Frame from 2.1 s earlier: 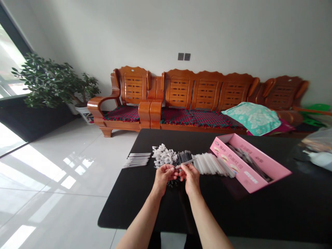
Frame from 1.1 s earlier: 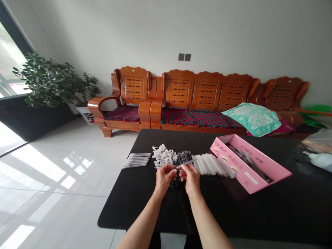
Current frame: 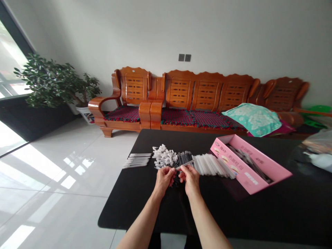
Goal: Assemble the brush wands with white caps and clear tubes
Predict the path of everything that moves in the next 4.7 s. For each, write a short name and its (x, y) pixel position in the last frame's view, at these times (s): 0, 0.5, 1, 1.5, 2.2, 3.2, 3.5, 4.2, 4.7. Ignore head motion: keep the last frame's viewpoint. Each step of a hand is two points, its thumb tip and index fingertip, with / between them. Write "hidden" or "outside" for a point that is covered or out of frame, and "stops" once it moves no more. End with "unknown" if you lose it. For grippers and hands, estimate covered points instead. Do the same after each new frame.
clear tube: (185, 165) (184, 165) (185, 165) (187, 172) (181, 174) (168, 170) (168, 170) (167, 169) (136, 167)
white cap: hidden hidden hidden (157, 163) (156, 160) (159, 161) (160, 162) (161, 163) (126, 166)
left hand: (176, 168)/(175, 174) (176, 168)/(174, 173) (177, 173)/(175, 175) (157, 167)/(162, 165) (158, 161)/(158, 158) (162, 161)/(162, 160) (162, 161)/(162, 160) (162, 162)/(162, 161) (124, 163)/(123, 164)
right hand: (182, 165)/(181, 168) (181, 166)/(181, 169) (181, 167)/(182, 170) (186, 171)/(186, 173) (180, 171)/(177, 172) (171, 173)/(170, 177) (171, 173)/(170, 180) (170, 171)/(169, 182) (181, 169)/(179, 175)

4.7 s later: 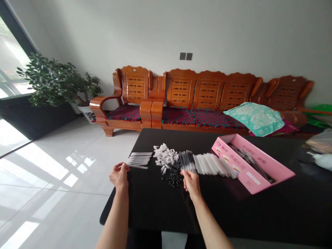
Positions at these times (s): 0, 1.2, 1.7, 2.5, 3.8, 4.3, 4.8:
clear tube: hidden hidden (205, 165) (191, 170) (193, 170) (193, 170) (190, 166)
thin black wand: hidden hidden hidden hidden (182, 160) (177, 159) (173, 165)
left hand: (125, 162)/(124, 162) (137, 163)/(136, 160) (137, 164)/(137, 161) (145, 162)/(146, 161) (180, 159)/(179, 158) (178, 155)/(178, 157) (168, 159)/(165, 161)
right hand: (183, 169)/(180, 175) (198, 168)/(198, 169) (204, 165)/(206, 165) (191, 170)/(192, 176) (192, 171)/(192, 176) (192, 171)/(193, 174) (187, 166)/(189, 166)

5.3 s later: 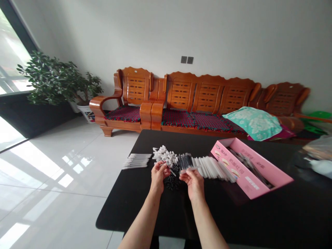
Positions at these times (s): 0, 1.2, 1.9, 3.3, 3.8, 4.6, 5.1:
clear tube: (189, 169) (194, 161) (181, 167) (188, 170) (194, 175) stops
thin black wand: (171, 171) (181, 166) (179, 169) hidden hidden hidden hidden
left hand: (169, 164)/(166, 163) (177, 170)/(178, 168) (167, 157)/(171, 154) (170, 170)/(168, 174) (172, 177)/(174, 177) (181, 185)/(182, 186) (182, 184)/(184, 187)
right hand: (186, 170)/(188, 170) (188, 163)/(189, 163) (176, 170)/(176, 171) (186, 171)/(185, 171) (193, 174)/(193, 174) stops

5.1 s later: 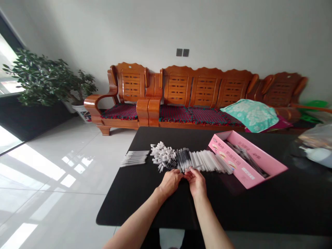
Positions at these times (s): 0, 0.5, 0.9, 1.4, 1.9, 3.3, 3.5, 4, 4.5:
clear tube: (192, 169) (188, 163) (184, 161) stops
small black tip: (181, 176) (172, 166) stops
left hand: (180, 178)/(182, 181) (173, 166)/(171, 165) (173, 166)/(172, 166) (174, 166)/(173, 166) (175, 166)/(174, 166) (176, 167)/(174, 168) (173, 164)/(174, 171) (174, 165)/(174, 172) (176, 167)/(173, 169)
right hand: (190, 169)/(191, 169) (184, 163)/(185, 163) (181, 161)/(182, 161) (180, 161)/(181, 161) (180, 161)/(181, 162) (180, 162)/(181, 164) stops

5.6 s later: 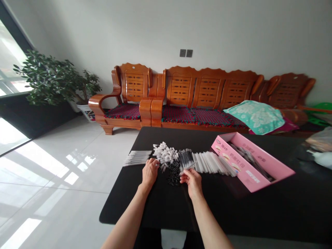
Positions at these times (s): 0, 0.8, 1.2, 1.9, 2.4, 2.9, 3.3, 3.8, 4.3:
clear tube: (187, 169) (172, 168) (170, 168) (170, 167) (169, 166) (148, 165) (134, 165) stops
white cap: (157, 163) (158, 156) (161, 157) (163, 159) (164, 160) (141, 163) (125, 166) hidden hidden
left hand: (157, 165)/(160, 165) (161, 158)/(160, 154) (162, 159)/(163, 155) (164, 156)/(165, 155) (164, 156)/(166, 154) unknown
right hand: (184, 169)/(185, 172) (177, 172)/(173, 175) (176, 173)/(173, 176) (173, 170)/(171, 175) (171, 168)/(171, 177) (184, 168)/(182, 174) (184, 170)/(182, 175) (188, 168)/(187, 172) (200, 164)/(201, 165)

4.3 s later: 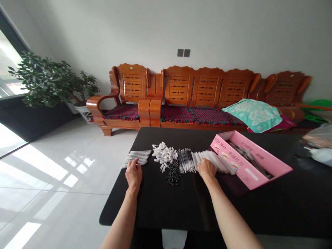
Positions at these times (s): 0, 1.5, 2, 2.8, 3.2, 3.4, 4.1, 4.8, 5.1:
clear tube: (200, 163) (194, 167) (193, 167) (199, 163) (200, 156) (199, 156) (187, 163) (188, 170) (187, 170)
thin black wand: hidden (185, 159) (185, 160) (179, 160) (182, 164) (182, 165) (186, 165) hidden hidden
left hand: (138, 164)/(139, 159) (185, 164)/(182, 162) (184, 163)/(182, 163) (174, 166)/(173, 169) (174, 171)/(174, 173) (174, 171)/(175, 173) (175, 163)/(175, 162) (170, 170)/(171, 170) (171, 169)/(171, 171)
right hand: (199, 163)/(200, 165) (192, 168)/(191, 172) (191, 169)/(190, 172) (196, 161)/(196, 164) (198, 155)/(198, 159) (197, 156)/(197, 160) (187, 165)/(185, 167) (187, 170)/(186, 172) (186, 170)/(186, 171)

